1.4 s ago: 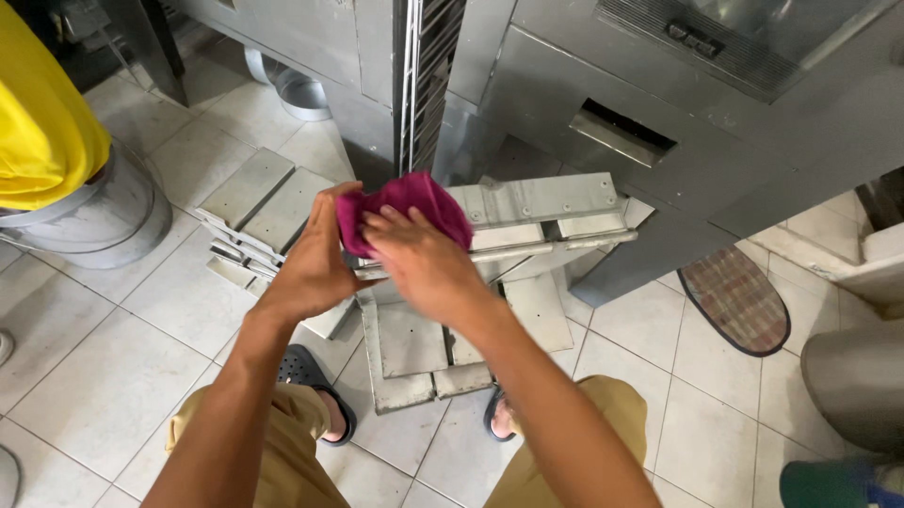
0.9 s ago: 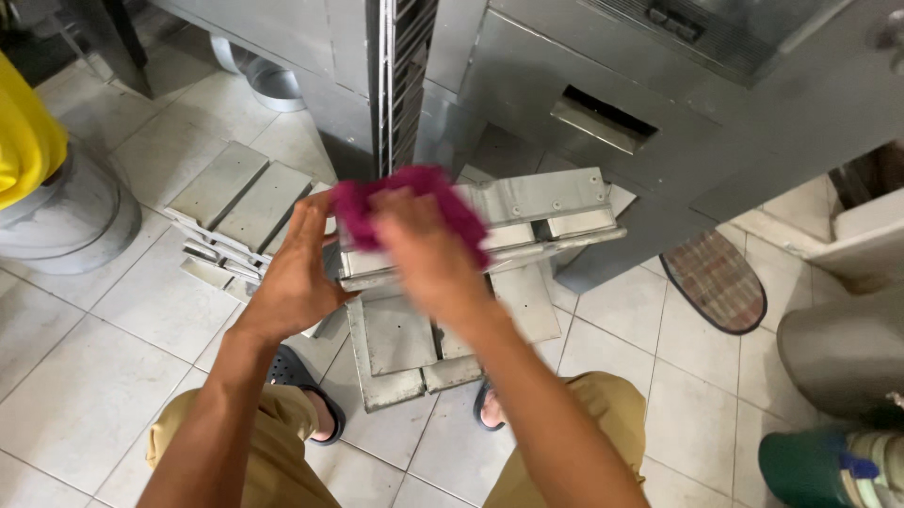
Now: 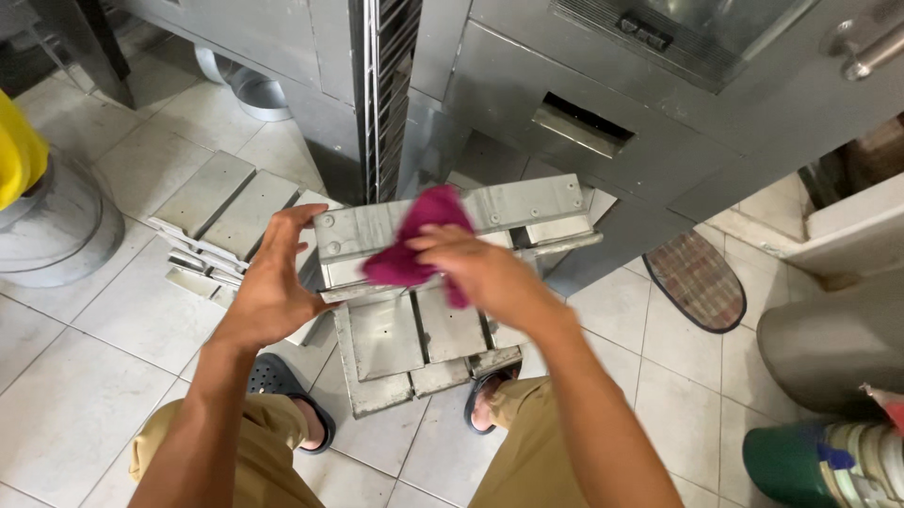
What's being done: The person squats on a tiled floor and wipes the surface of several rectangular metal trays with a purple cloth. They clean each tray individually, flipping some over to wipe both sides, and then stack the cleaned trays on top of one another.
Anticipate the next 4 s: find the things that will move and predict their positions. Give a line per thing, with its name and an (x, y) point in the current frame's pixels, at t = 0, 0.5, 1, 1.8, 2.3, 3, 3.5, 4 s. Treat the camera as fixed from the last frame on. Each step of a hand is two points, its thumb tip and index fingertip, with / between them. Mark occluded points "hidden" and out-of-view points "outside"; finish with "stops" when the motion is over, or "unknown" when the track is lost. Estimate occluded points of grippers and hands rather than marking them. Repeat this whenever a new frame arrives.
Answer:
purple cloth: (422, 240) (452, 216) (483, 204) (531, 215) (425, 222) (584, 209) (575, 256) (576, 277)
three-section metal loaf tray: (455, 247) (451, 250) (452, 246) (441, 245) (438, 243) (446, 239) (428, 287) (430, 290)
left hand: (348, 307)/(325, 213) (344, 303)/(321, 212) (356, 295)/(334, 210) (343, 304)/(318, 213) (342, 296)/(315, 209) (361, 282)/(335, 188) (311, 328)/(295, 245) (317, 334)/(299, 251)
right hand: (444, 268)/(420, 271) (451, 246)/(432, 236) (496, 220)/(478, 228) (531, 237)/(522, 241) (421, 232)/(411, 232) (590, 211)/(581, 209) (570, 273)/(559, 242) (576, 282)/(576, 267)

